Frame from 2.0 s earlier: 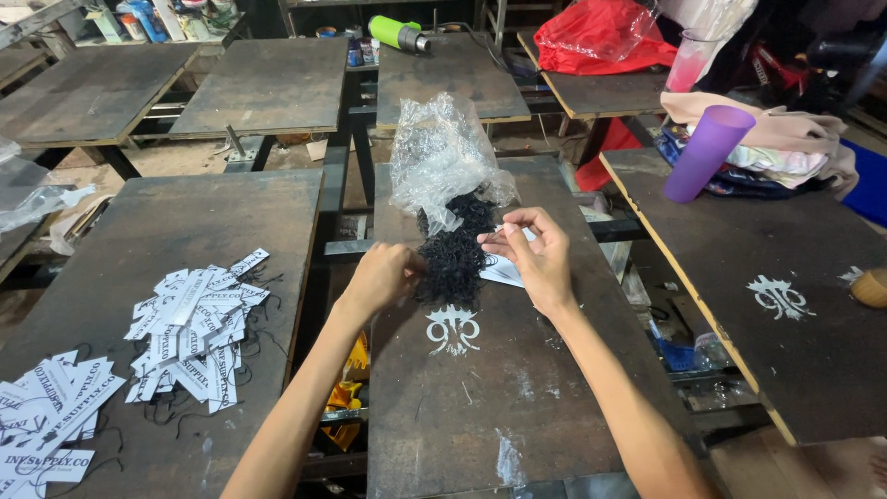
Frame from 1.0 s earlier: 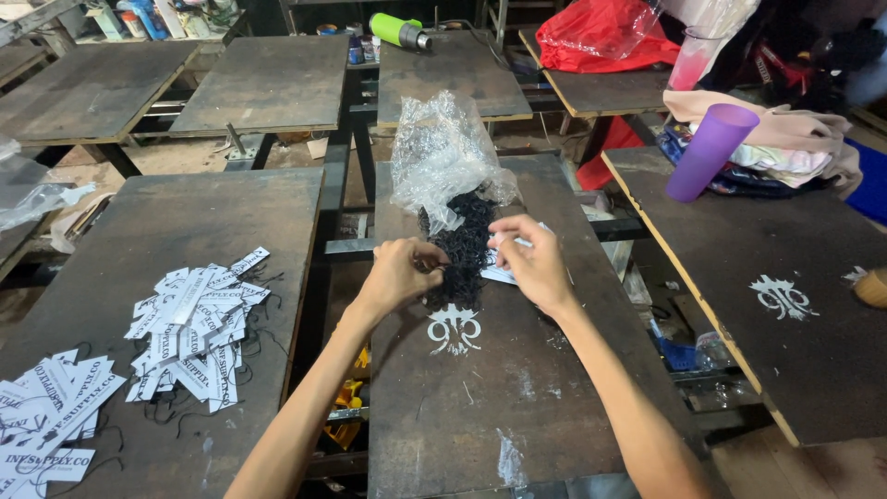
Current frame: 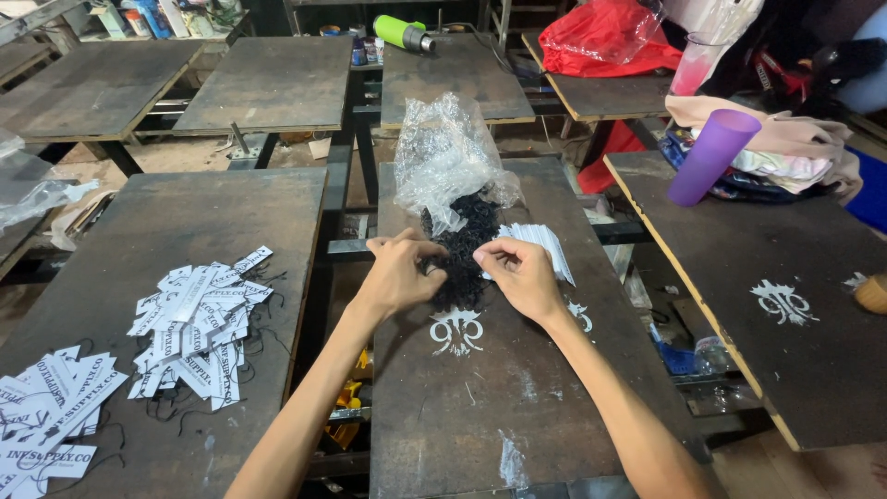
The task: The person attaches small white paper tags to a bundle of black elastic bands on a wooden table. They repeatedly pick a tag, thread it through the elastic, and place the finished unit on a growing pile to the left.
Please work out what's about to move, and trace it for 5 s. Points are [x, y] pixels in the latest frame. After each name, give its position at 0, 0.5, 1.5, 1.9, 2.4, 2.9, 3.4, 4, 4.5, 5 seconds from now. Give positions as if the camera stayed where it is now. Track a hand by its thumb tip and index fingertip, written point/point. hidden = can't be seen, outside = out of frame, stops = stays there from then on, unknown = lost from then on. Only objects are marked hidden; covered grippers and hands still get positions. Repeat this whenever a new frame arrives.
black elastic string: hidden hidden hidden hidden hidden [461, 260] [420, 238] [413, 234] [466, 255] [472, 261]
left hand: [441, 274]/[447, 258] [452, 260]/[450, 253] [454, 270]/[457, 266] [457, 299]/[462, 285] [459, 276]/[465, 265] [456, 259]/[458, 247] [413, 235]/[411, 234] [404, 233]/[405, 237] [462, 258]/[463, 250] [469, 268]/[478, 255]
right hand: [477, 255]/[474, 254] [473, 257]/[471, 255] [477, 253]/[476, 251] [480, 251]/[479, 250] [480, 248]/[477, 248] [470, 265]/[468, 265] [498, 249]/[497, 247] [504, 245]/[503, 241] [480, 260]/[477, 255] [474, 266]/[472, 260]

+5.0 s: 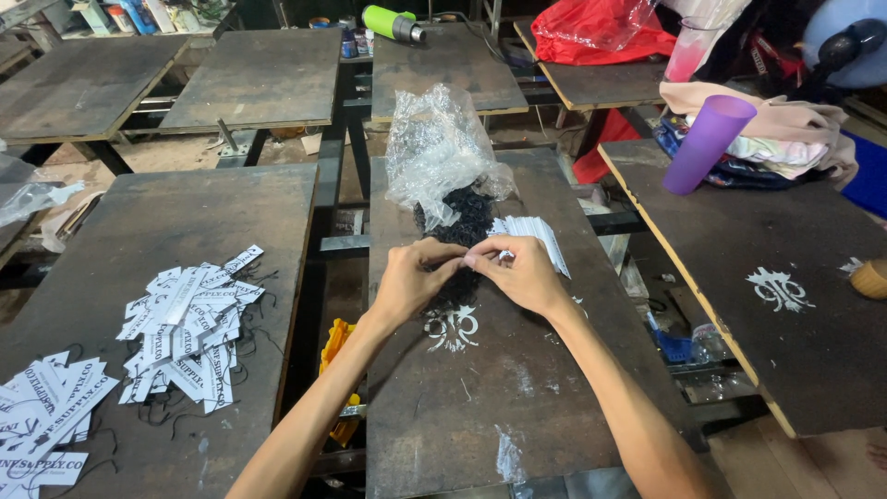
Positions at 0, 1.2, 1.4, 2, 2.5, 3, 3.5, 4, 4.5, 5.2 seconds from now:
white printed paper tag: hidden hidden hidden [547, 233] [545, 239] [490, 229] [466, 243] stops
black elastic string: [464, 255] [438, 228] [437, 228] [438, 230] [440, 231] [444, 236] [448, 243] stops
left hand: [462, 262]/[471, 249] [439, 229]/[441, 220] [439, 230]/[441, 221] [440, 232]/[442, 223] [440, 233]/[440, 221] [442, 240]/[446, 230] [447, 248]/[448, 236] [445, 247]/[448, 236] [447, 251]/[453, 234] [451, 253]/[437, 208]
right hand: [466, 260]/[464, 254] [549, 250]/[553, 240] [554, 249]/[557, 238] [556, 247]/[559, 240] [548, 249]/[557, 240] [498, 235]/[492, 233] [480, 247]/[471, 249] stops

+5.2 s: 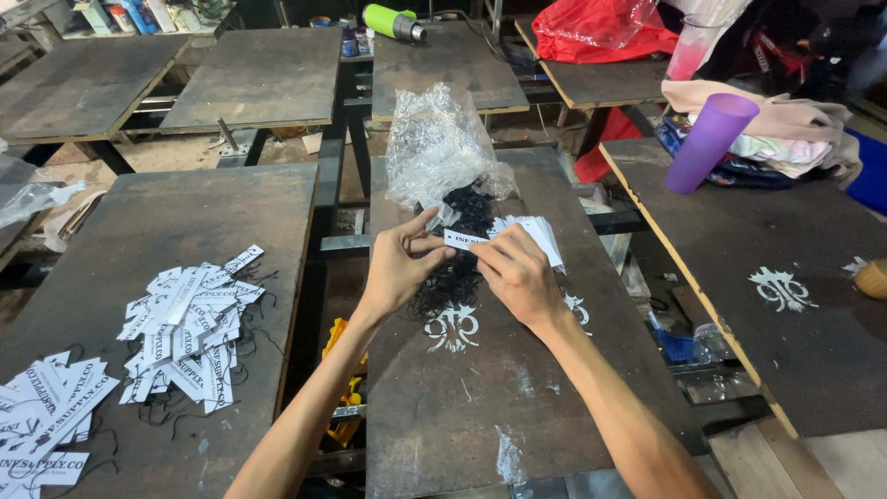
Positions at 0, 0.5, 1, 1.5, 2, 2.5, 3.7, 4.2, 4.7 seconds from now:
white printed paper tag: [470, 243] [469, 236] [465, 238] [461, 243] [462, 243] [468, 258] [472, 235] [454, 219] [447, 216]
black elastic string: [449, 245] [451, 236] [445, 239] [445, 240] [448, 241] [451, 243] [437, 223] [421, 214] [414, 209]
left hand: [452, 250]/[437, 205] [444, 243]/[447, 235] [438, 241]/[442, 240] [440, 241]/[444, 240] [450, 244]/[451, 235] [445, 245]/[448, 241] [433, 230]/[434, 227] [419, 215]/[420, 213] [414, 211]/[415, 207]
right hand: [482, 245]/[471, 248] [481, 242]/[476, 241] [476, 246]/[471, 247] [473, 248]/[468, 248] [476, 251]/[469, 251] [471, 247]/[468, 240] [491, 228]/[495, 234] [508, 216]/[511, 219] [528, 204]/[531, 208]

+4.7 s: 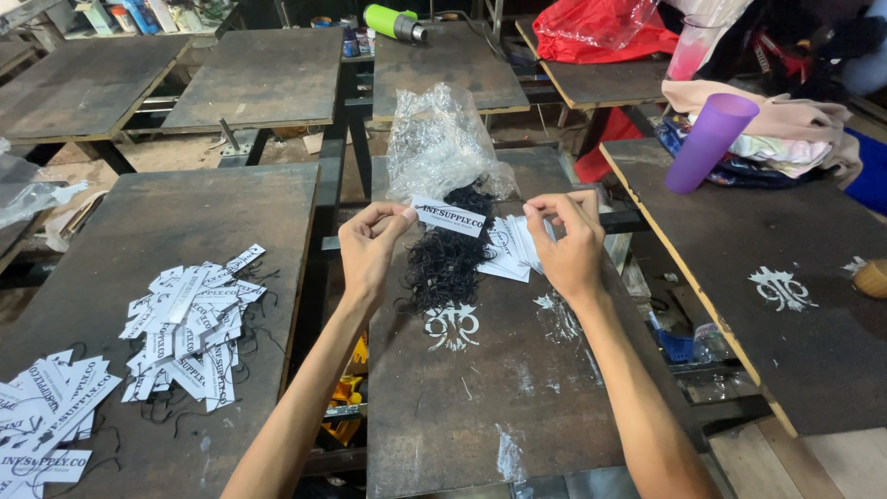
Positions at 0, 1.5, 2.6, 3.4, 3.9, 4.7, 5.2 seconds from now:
white printed paper tag: [448, 216] [431, 206] [210, 222] [181, 294] hidden hidden hidden
black elastic string: [414, 209] [397, 202] [199, 190] hidden hidden hidden hidden
black elastic string: hidden hidden hidden hidden hidden [422, 316] [423, 294]
left hand: [415, 211]/[416, 207] [398, 200]/[400, 202] [197, 185]/[185, 176] [131, 288]/[130, 268] [255, 205]/[254, 200] [410, 254]/[412, 248] [420, 243]/[426, 240]
right hand: [528, 204]/[530, 209] [533, 210]/[534, 211] [513, 223]/[513, 222] [540, 213]/[541, 212] [541, 219]/[544, 220] [427, 328]/[424, 322] [423, 303]/[424, 305]

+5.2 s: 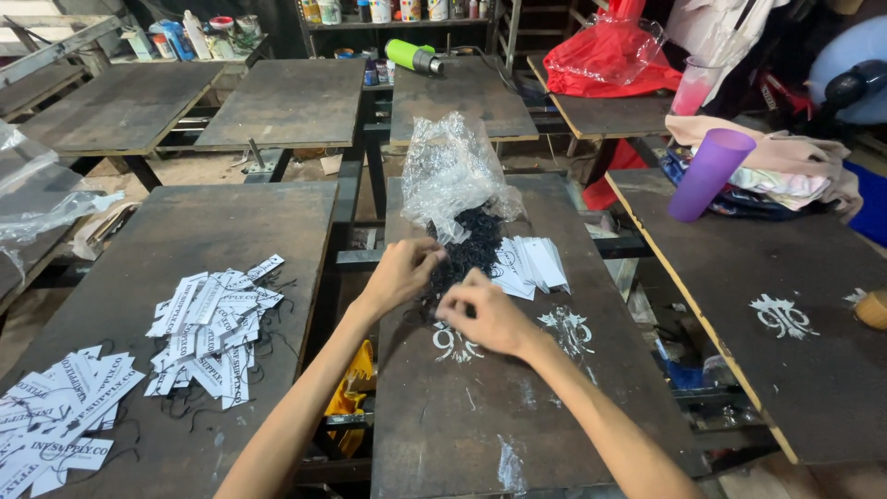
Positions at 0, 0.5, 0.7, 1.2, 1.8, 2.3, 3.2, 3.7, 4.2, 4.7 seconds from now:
white printed paper tag: hidden hidden hidden hidden hidden hidden [547, 255] [520, 244] [479, 248] [461, 259]
black elastic string: [441, 305] [462, 264] [458, 264] [437, 248] [419, 233] [429, 248] [432, 252] [437, 258] stops
left hand: [440, 256]/[445, 254] [454, 256]/[469, 277] [445, 255]/[452, 258] [432, 252]/[425, 233] [411, 236]/[401, 216] [424, 247]/[422, 237] [429, 251]/[431, 244] [436, 258]/[438, 252] stops
right hand: [441, 313]/[442, 315] [471, 256]/[467, 261] [474, 258]/[471, 263] [462, 287]/[459, 297] [460, 323]/[470, 331] [492, 274]/[489, 271] [555, 265]/[560, 247] [534, 255]/[532, 243] [495, 262]/[492, 253] [479, 273]/[472, 267]

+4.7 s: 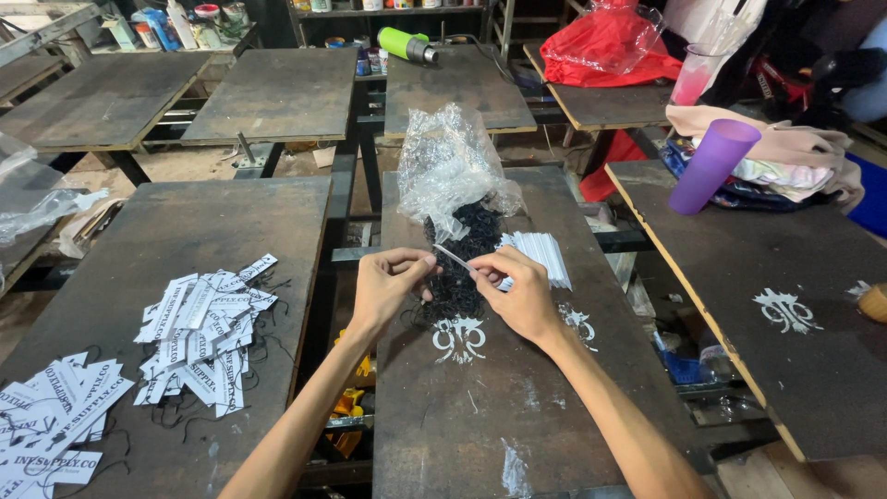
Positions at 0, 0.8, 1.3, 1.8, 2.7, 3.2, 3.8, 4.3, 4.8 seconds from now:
white printed paper tag: [456, 259] [450, 263] [455, 262] [470, 293] [467, 292] [452, 277] [439, 263] [435, 259] [422, 248]
black elastic string: [435, 262] [435, 262] [434, 256] [455, 275] [450, 268] [433, 256] [420, 244] [415, 240] [401, 228]
left hand: [431, 260]/[436, 255] [434, 266]/[436, 255] [435, 261]/[436, 256] [452, 284]/[454, 273] [441, 275]/[443, 274] [423, 259]/[427, 257] [412, 246]/[413, 245] [407, 241]/[409, 240] [393, 231]/[397, 228]
right hand: [475, 273]/[468, 267] [472, 275]/[462, 276] [465, 280]/[457, 280] [465, 272]/[460, 268] [482, 259]/[485, 264] [506, 242]/[508, 245] [520, 233]/[522, 237] [534, 228]/[537, 231] [531, 236]/[533, 238]

